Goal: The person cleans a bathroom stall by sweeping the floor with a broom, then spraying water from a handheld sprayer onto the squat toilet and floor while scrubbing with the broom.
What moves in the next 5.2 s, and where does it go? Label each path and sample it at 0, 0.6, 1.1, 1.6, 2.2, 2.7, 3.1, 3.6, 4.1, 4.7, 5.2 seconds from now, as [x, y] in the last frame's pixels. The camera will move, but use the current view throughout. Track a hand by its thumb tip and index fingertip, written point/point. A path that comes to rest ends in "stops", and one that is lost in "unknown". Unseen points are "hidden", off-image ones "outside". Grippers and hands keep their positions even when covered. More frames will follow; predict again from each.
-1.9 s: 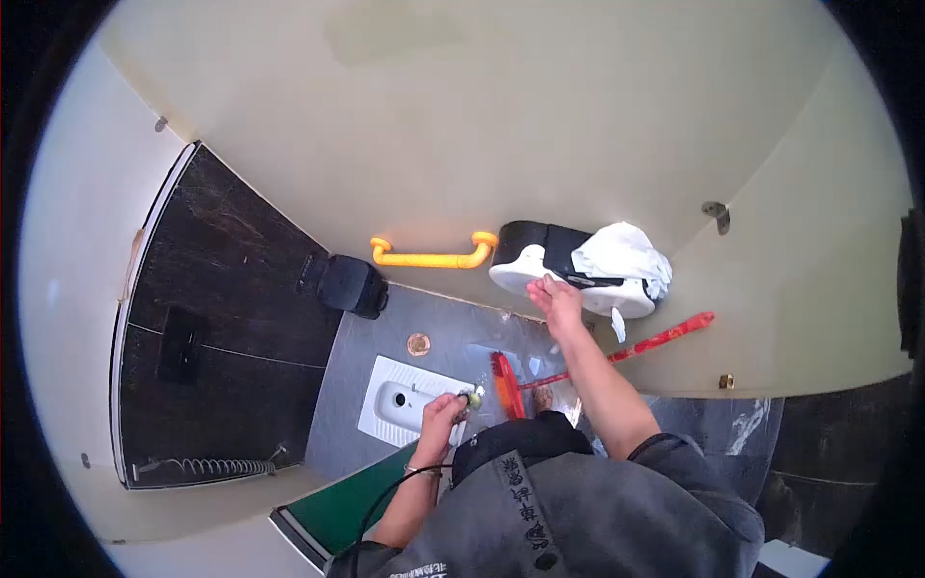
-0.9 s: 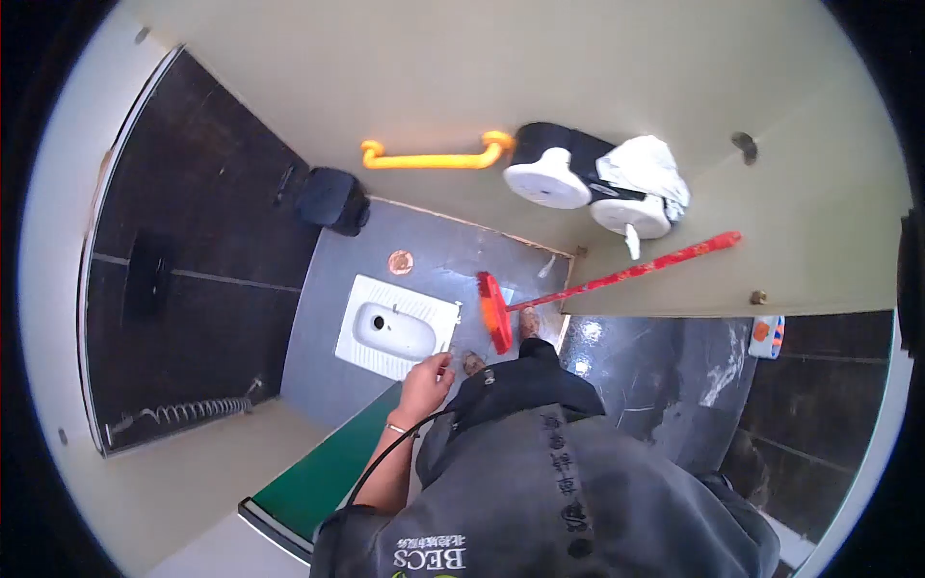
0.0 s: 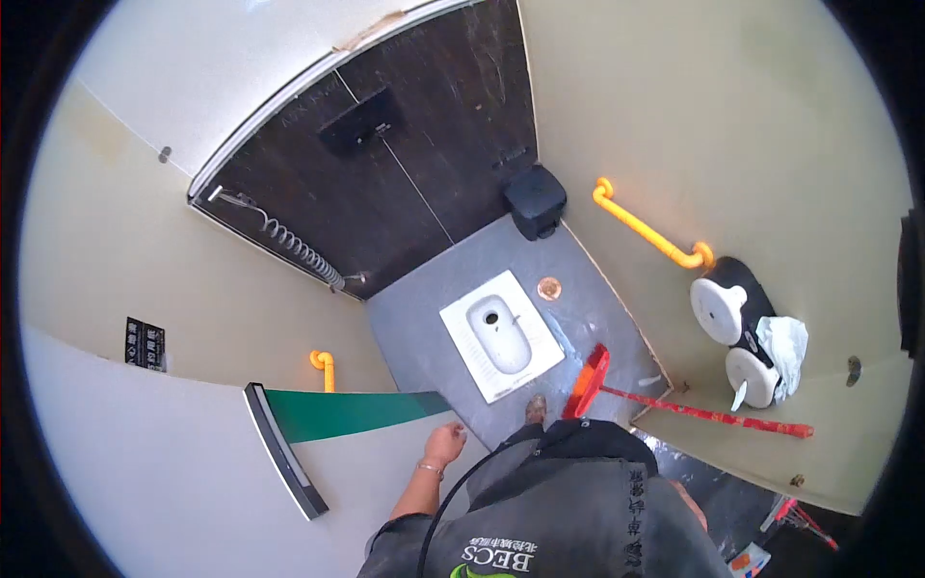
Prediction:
red broom: [668, 406] [673, 407] [644, 420] [646, 443] [570, 390] [568, 373] [572, 353] [590, 357] [569, 362] [573, 389] [575, 411]
metal handheld sprayer with coiled hose: [231, 199] [231, 199] [231, 199] [231, 199] [231, 199] [231, 199] [231, 199] [231, 199] [231, 199] [233, 201] [207, 204]
left hand: [466, 435]/[462, 428] [400, 466]/[397, 466] [410, 472]/[407, 473] [409, 465]/[406, 466] [384, 427]/[381, 429] [372, 427]/[372, 429] [353, 425]/[355, 427] [328, 199]/[346, 194] [335, 145]/[361, 136] [247, 194]/[234, 203] [216, 195]/[218, 197]
right hand: [657, 488]/[651, 479] [711, 427]/[715, 406] [680, 438]/[679, 436] [655, 518]/[660, 518] [571, 438]/[575, 442] [560, 398]/[567, 396] [581, 382]/[589, 384] [585, 412]/[589, 411] [546, 318]/[553, 318] [493, 281]/[500, 281] [536, 476]/[543, 480]

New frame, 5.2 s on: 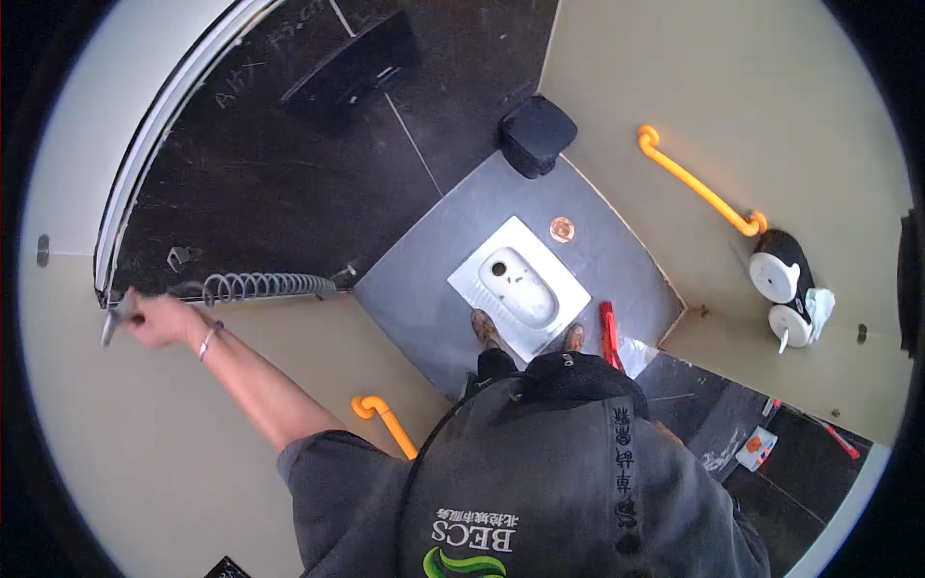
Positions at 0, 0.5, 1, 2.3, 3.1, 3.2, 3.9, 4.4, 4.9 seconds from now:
red broom: [613, 351] [654, 371] [671, 393] [646, 383] [604, 356] [599, 352] [628, 368] stops
metal handheld sprayer with coiled hose: [123, 312] [535, 337] [573, 400] [560, 441] [571, 449] [573, 448] [568, 449] [563, 451] [572, 449]
left hand: [130, 294]/[134, 294] [546, 346]/[535, 334] [584, 410]/[563, 401] [568, 447]/[557, 443] [580, 450]/[568, 446] [584, 451]/[574, 444] [578, 450]/[567, 446] [573, 454]/[564, 448] [583, 453]/[572, 447]
right hand: [634, 440]/[639, 440] [690, 439]/[691, 442] [699, 444]/[700, 446] [722, 427]/[708, 409] [654, 364]/[642, 354] [649, 366]/[636, 355] [679, 370]/[666, 361] [669, 375]/[656, 369] [673, 377]/[661, 366]

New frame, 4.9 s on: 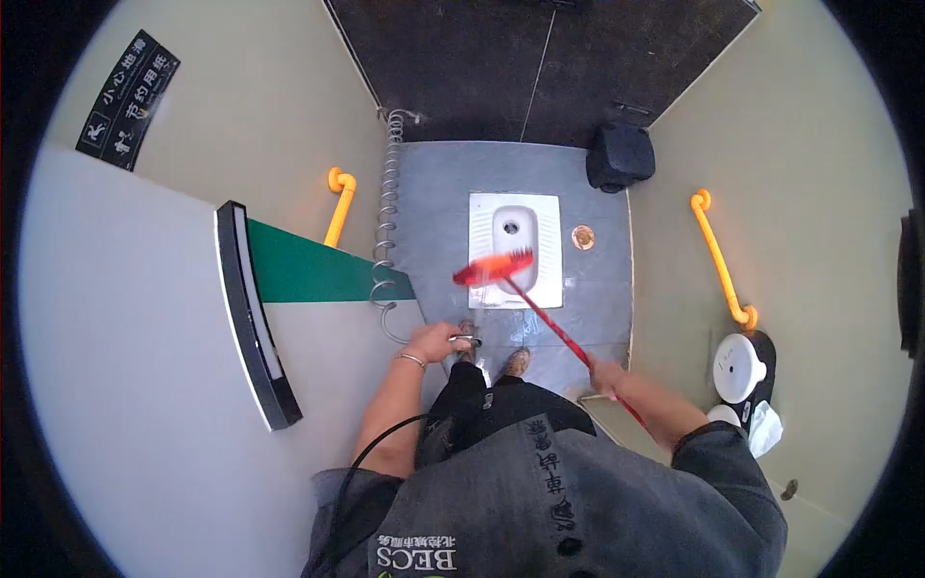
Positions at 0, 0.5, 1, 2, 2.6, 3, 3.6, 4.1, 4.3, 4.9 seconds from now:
red broom: [558, 331] [580, 323] [593, 329] [578, 345] [553, 500] [548, 448] [526, 460] [525, 480] [543, 494] [574, 516]
metal handheld sprayer with coiled hose: [461, 337] [481, 350] [486, 369] [476, 384] [463, 442] [461, 447] [452, 455] [455, 457] [460, 463] [505, 463]
stall door with green stripe: [260, 321] [260, 321] [260, 321] [260, 321] [305, 389] [307, 382] [278, 351] [277, 341] [282, 339] [300, 359]
left hand: [468, 348]/[461, 340] [488, 362]/[483, 356] [491, 380]/[483, 373] [481, 398]/[474, 385] [462, 447]/[461, 434] [457, 455]/[458, 443] [445, 459]/[447, 447] [449, 461]/[449, 449] [454, 471]/[454, 458] [504, 474]/[505, 462]
right hand: [593, 373]/[589, 357] [617, 393]/[617, 373] [613, 383]/[614, 371] [589, 400]/[592, 384] [568, 573]/[572, 559] [561, 501]/[565, 486] [556, 508]/[555, 491] [556, 532]/[554, 513] [575, 546]/[574, 531] [573, 556]/[579, 543]

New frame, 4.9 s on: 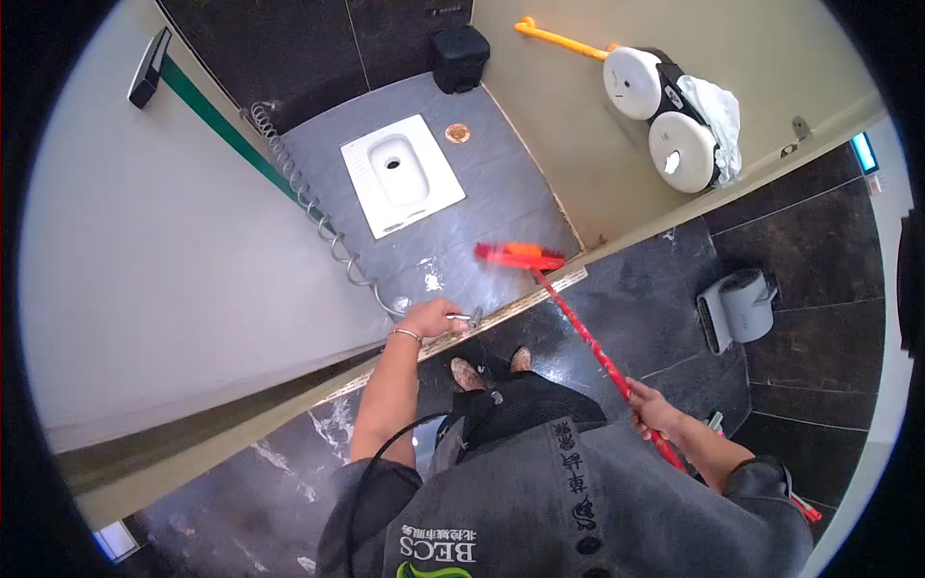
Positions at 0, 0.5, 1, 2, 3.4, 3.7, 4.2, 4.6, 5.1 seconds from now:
red broom: [590, 341] [579, 282] [535, 218] [551, 372] [567, 291] [550, 220] [494, 134] [483, 139] [476, 77]
metal handheld sprayer with coiled hose: [458, 316] [461, 285] [452, 279] [448, 311] [444, 252] [426, 203] [381, 157] [369, 149] [345, 107]
stall door with green stripe: [188, 253] [147, 104] stops
left hand: [463, 329]/[459, 319] [465, 295]/[459, 287] [460, 288]/[451, 278] [452, 322]/[448, 321] [444, 262]/[440, 259] [430, 209]/[425, 213] [388, 159]/[382, 165] [376, 152]/[372, 159] [346, 108]/[344, 115]
right hand: [629, 396]/[626, 380] [598, 318]/[594, 304] [566, 249]/[556, 237] [591, 471]/[589, 446] [580, 371]/[586, 353] [571, 269]/[569, 245] [554, 185]/[540, 171] [535, 181]/[527, 168] [485, 96]/[483, 98]

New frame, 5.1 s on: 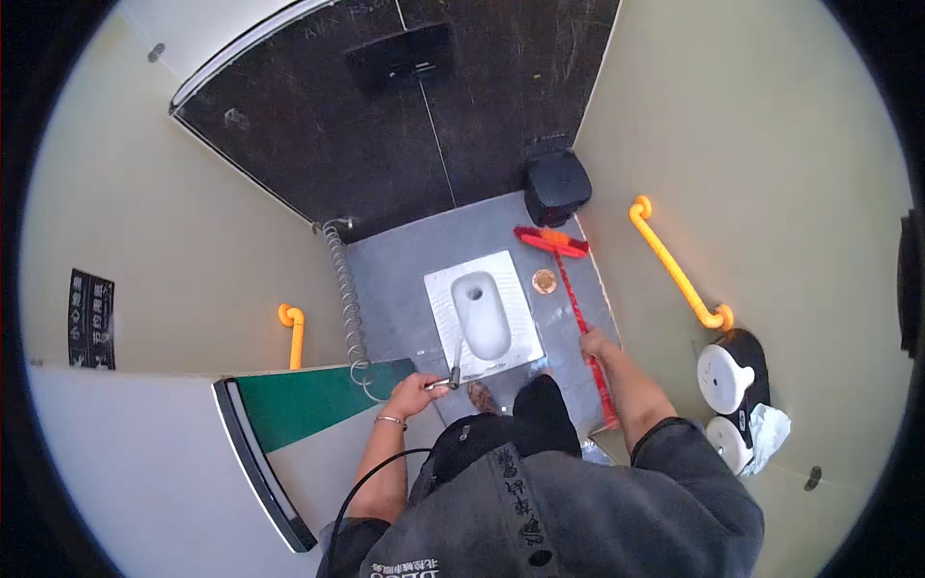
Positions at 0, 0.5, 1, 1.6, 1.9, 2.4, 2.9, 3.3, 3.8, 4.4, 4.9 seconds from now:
red broom: [577, 312] [551, 265] [541, 281] [488, 251] [423, 258] [461, 281] [513, 240] [509, 286] [526, 277] [388, 234] [453, 220]
metal handheld sprayer with coiled hose: [441, 383] [432, 351] [430, 349] [401, 313] [362, 301] [313, 322] [335, 313] [343, 303] [316, 306] [302, 347] [417, 342]
stall door with green stripe: [253, 470] [253, 470] [253, 470] [253, 470] [253, 470] [253, 470] [253, 470] [253, 470] [271, 504] [330, 533] outside
left hand: [444, 394]/[440, 387] [439, 357]/[433, 353] [438, 354]/[430, 350] [409, 314]/[401, 315] [370, 300]/[364, 301] [314, 318]/[324, 323] [336, 307]/[347, 308] [344, 297]/[355, 301] [317, 302]/[328, 305] [295, 342]/[306, 340] [399, 361]/[403, 352]
right hand: [581, 349]/[578, 341] [575, 293]/[567, 281] [582, 295]/[574, 290] [515, 273]/[507, 263] [451, 266]/[440, 256] [534, 281]/[510, 274] [544, 268]/[540, 253] [589, 318]/[579, 306] [579, 315]/[569, 290] [421, 227]/[409, 224] [520, 140]/[500, 156]

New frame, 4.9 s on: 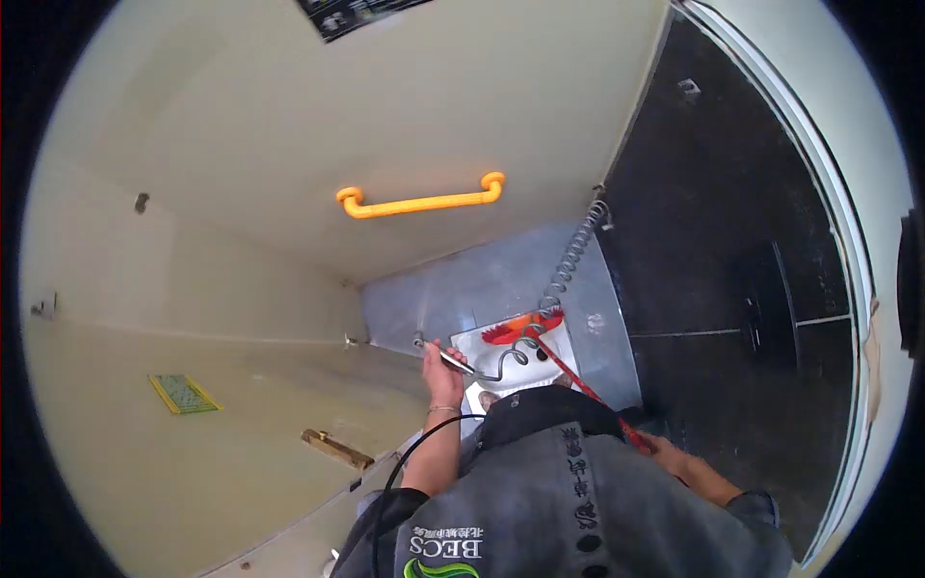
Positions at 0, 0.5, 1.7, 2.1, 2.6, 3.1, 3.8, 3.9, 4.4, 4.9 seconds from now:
red broom: [575, 379] [500, 334] [461, 246] [465, 243] [462, 241] [424, 255] [443, 248] [449, 249] [456, 262] [476, 289]
metal handheld sprayer with coiled hose: [447, 357] [394, 372] [396, 294] [410, 300] [404, 301] [400, 317] [411, 312] [419, 307] [423, 338] [408, 380]
left hand: [428, 344]/[439, 342] [372, 368]/[384, 362] [375, 300]/[385, 290] [390, 306]/[399, 299] [384, 314]/[392, 302] [383, 326]/[390, 316] [392, 322]/[400, 311] [400, 317]/[408, 305] [403, 348]/[414, 337] [389, 394]/[396, 382]
right hand: [640, 454]/[631, 431] [559, 379]/[551, 362] [524, 222]/[517, 221] [530, 203]/[521, 203] [531, 196]/[525, 196] [480, 223]/[475, 221] [507, 212]/[497, 212] [513, 211]/[501, 211] [525, 224]/[511, 223] [552, 241]/[533, 241]

